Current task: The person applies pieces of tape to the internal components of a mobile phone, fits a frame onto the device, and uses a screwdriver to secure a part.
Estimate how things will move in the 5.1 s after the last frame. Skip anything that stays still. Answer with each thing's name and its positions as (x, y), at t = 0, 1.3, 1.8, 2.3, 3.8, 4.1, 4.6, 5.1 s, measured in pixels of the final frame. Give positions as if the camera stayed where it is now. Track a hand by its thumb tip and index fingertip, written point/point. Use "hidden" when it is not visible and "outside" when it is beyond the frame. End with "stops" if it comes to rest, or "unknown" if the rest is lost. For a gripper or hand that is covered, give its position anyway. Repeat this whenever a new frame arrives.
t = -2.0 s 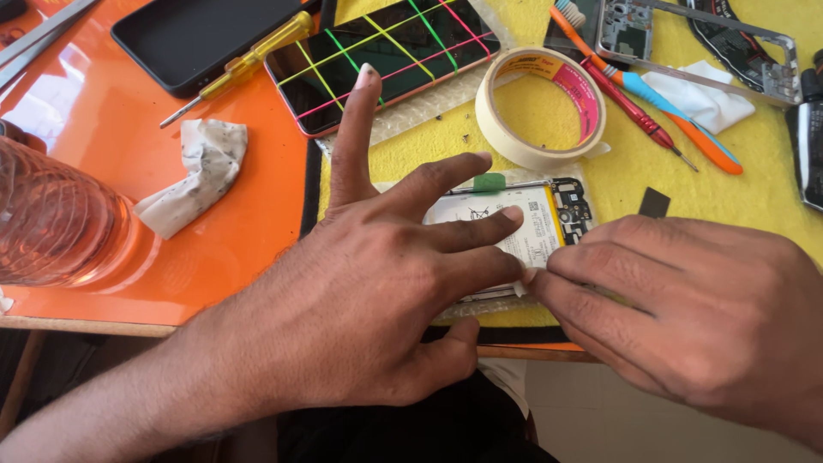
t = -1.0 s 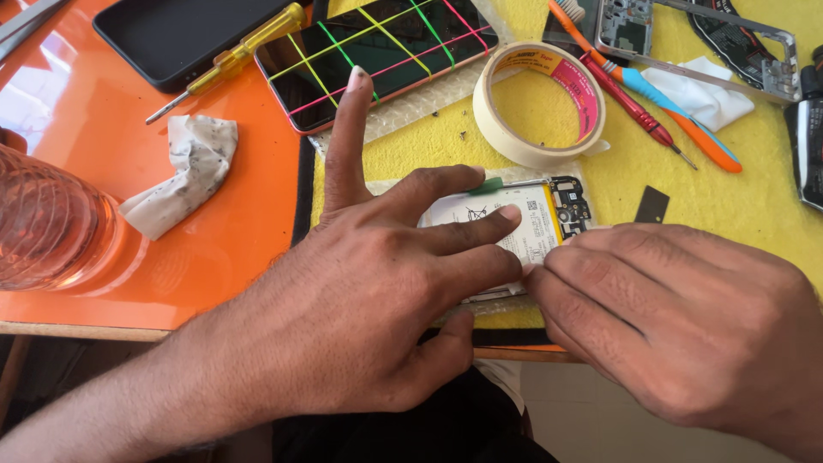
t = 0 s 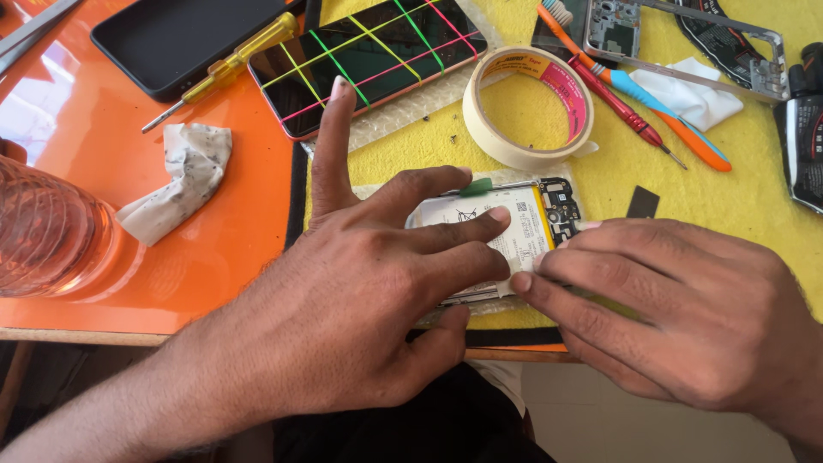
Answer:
left hand: (449, 314)/(494, 275) (510, 283)/(497, 267) (523, 299)/(501, 268) (502, 287)/(487, 273) (504, 298)/(500, 268) (490, 303)/(504, 262) (485, 310)/(502, 266) (491, 319)/(495, 266)
right hand: (557, 306)/(535, 281) (544, 291)/(540, 265) (528, 285)/(547, 266) (535, 286)/(535, 261) (574, 319)/(550, 294) (574, 329)/(526, 285) (569, 315)/(537, 291) (599, 321)/(535, 252)

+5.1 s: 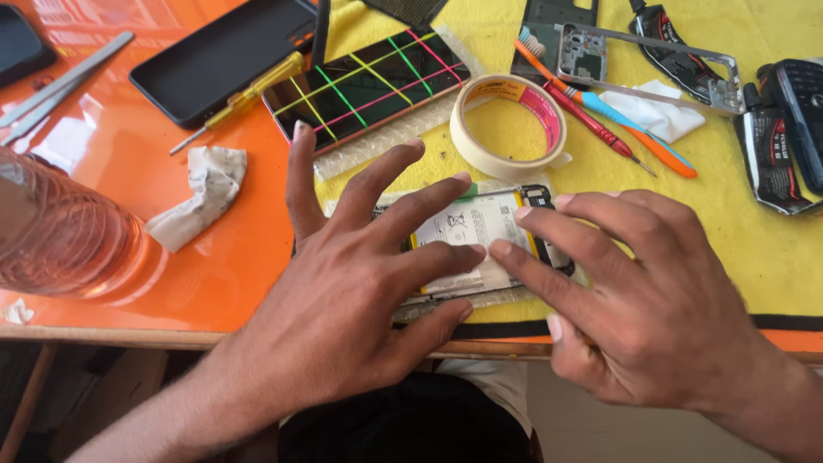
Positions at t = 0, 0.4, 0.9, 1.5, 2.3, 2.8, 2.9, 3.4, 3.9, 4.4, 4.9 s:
roll of masking tape: (509, 126) (509, 126) (509, 126) (509, 126) (513, 131) (599, 118) (600, 126) (603, 149) (631, 147) (571, 139) (604, 180)
piece of masking tape: hidden hidden hidden hidden hidden hidden hidden (504, 189) (518, 189) (469, 176) (419, 162)
left hand: (466, 309)/(469, 263) (370, 339)/(351, 287) (223, 405)/(206, 396) (506, 339)/(464, 220) (486, 314)/(465, 237) (540, 208)/(509, 141) (528, 207)/(513, 161) (480, 197)/(458, 179) (510, 217)/(495, 176) (498, 252)/(496, 222) (506, 255)/(512, 207)
right hand: (566, 312)/(503, 250) (570, 276)/(521, 209) (521, 223)/(472, 173) (542, 265)/(481, 231) (576, 164)/(554, 146) (541, 204)/(571, 160) (531, 207)/(565, 163) (553, 217)/(589, 194) (555, 228)/(574, 191) (520, 226)/(511, 162) (537, 226)/(549, 197)

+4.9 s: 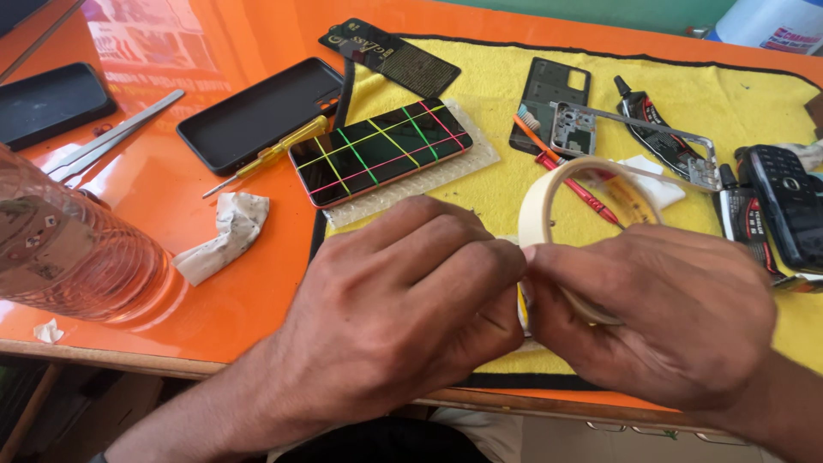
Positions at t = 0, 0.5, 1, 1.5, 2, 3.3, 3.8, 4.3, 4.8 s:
roll of masking tape: (592, 237) (813, 260) (580, 199) (577, 197) (563, 184) stops
piece of masking tape: (439, 216) (401, 204) (387, 271) (444, 257) (489, 248) (474, 249) (469, 254) (480, 254) (470, 255)
left hand: (508, 295)/(513, 256) (396, 184)/(373, 179) (376, 271)/(365, 256) (432, 263)/(419, 249) (475, 253)/(447, 256) (470, 336)/(458, 263) stops
right hand: (535, 273)/(545, 249) (606, 260)/(619, 205) (558, 238)/(587, 227) (586, 257)/(592, 238) (509, 285)/(503, 223) (486, 266)/(483, 240) (482, 273)/(479, 242) (487, 258)/(482, 230) (483, 273)/(477, 242)

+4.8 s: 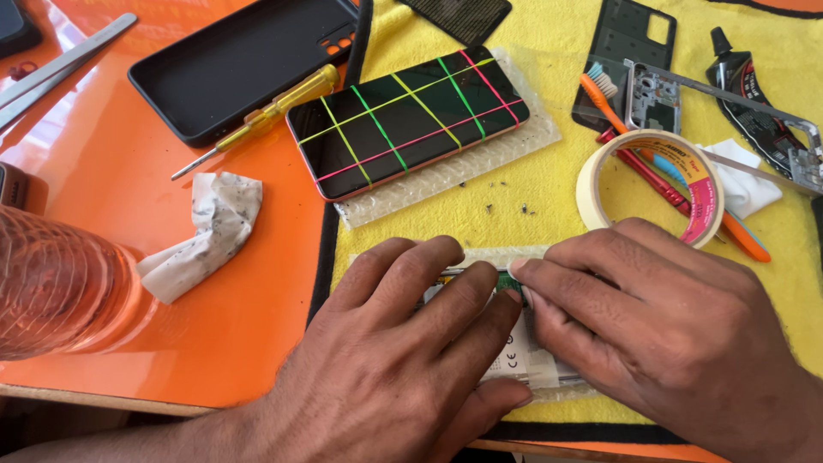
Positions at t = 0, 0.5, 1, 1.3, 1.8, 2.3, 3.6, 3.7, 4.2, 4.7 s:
piece of masking tape: (518, 279) (520, 283) (520, 288) (528, 289) (531, 287) (525, 295) stops
left hand: (522, 393)/(507, 295) (524, 394)/(509, 292) (523, 400)/(508, 294) (529, 396)/(510, 299) (524, 397)/(512, 301) (519, 400)/(508, 308) (538, 429)/(522, 301) (544, 449)/(520, 305) outside outside
right hand: (535, 305)/(531, 267) (562, 361)/(530, 276) (584, 403)/(540, 276) (603, 336)/(534, 259) (611, 302)/(530, 237) (572, 332)/(519, 266) (671, 289)/(605, 258) (671, 295)/(613, 260) (628, 398)/(542, 341) (583, 411)/(540, 259)

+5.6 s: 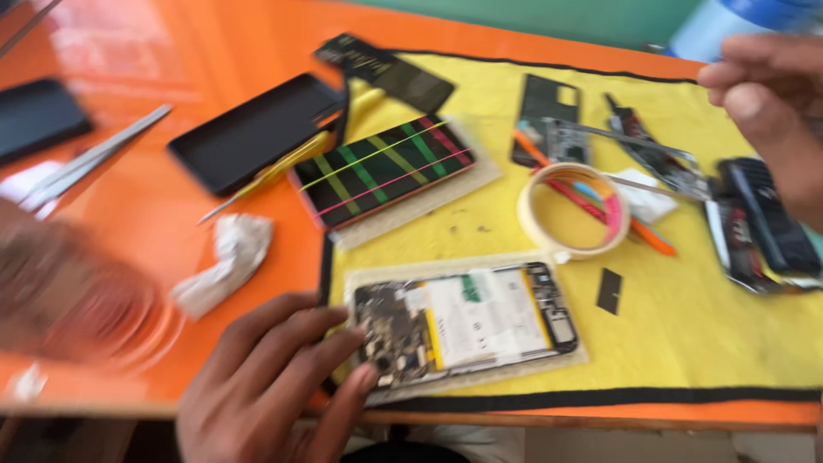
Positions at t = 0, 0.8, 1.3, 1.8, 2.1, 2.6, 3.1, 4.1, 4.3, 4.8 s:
phone mid-frame with camera cutouts: (626, 157) (639, 136) (674, 119) (531, 283) (499, 262) (475, 296) (469, 313) (467, 316) (464, 314) (473, 316)
left hand: (367, 362)/(354, 333) (329, 349)/(321, 324) (340, 305)/(335, 278) (417, 373)/(392, 175) (414, 344)/(396, 172) (391, 398)/(355, 231) (371, 403)/(355, 269) (362, 389)/(353, 272) (368, 395)/(352, 272) (372, 382)/(350, 271)
right hand: (730, 116)/(733, 57) (692, 146)/(690, 144) (669, 138)/(644, 139) (567, 229)/(557, 214) (536, 217)/(528, 207) (575, 391)/(506, 230) (548, 375)/(511, 253) (575, 374)/(522, 261) (570, 382)/(522, 262) (583, 373)/(535, 261)

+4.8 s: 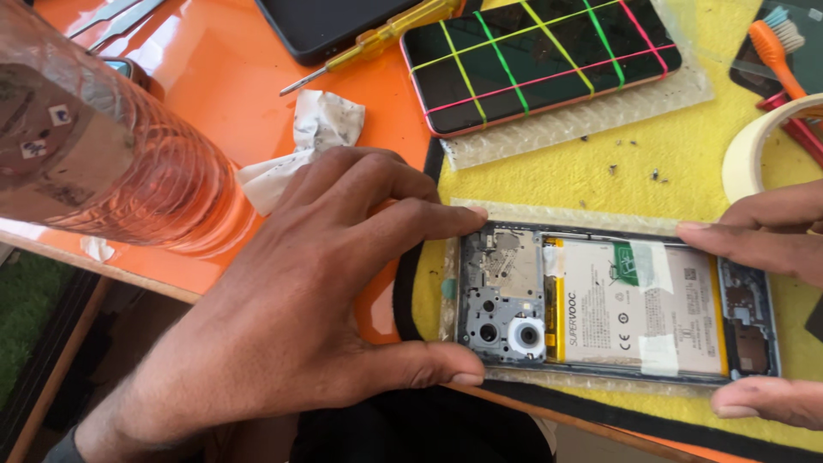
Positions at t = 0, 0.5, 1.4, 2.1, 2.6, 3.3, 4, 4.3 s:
left hand: (474, 381)/(471, 213) (473, 399)/(478, 211) (474, 387)/(467, 207) (440, 391)/(473, 291) (459, 401)/(436, 364) (479, 377)/(475, 251) (479, 395)/(489, 229) (476, 392)/(481, 224)
right hand: (717, 393)/(700, 234) (715, 381)/(714, 228) (706, 393)/(692, 200) (583, 431)/(538, 372) (545, 415)/(507, 355) (623, 378)/(600, 222) (620, 393)/(598, 227) (621, 394)/(602, 220)

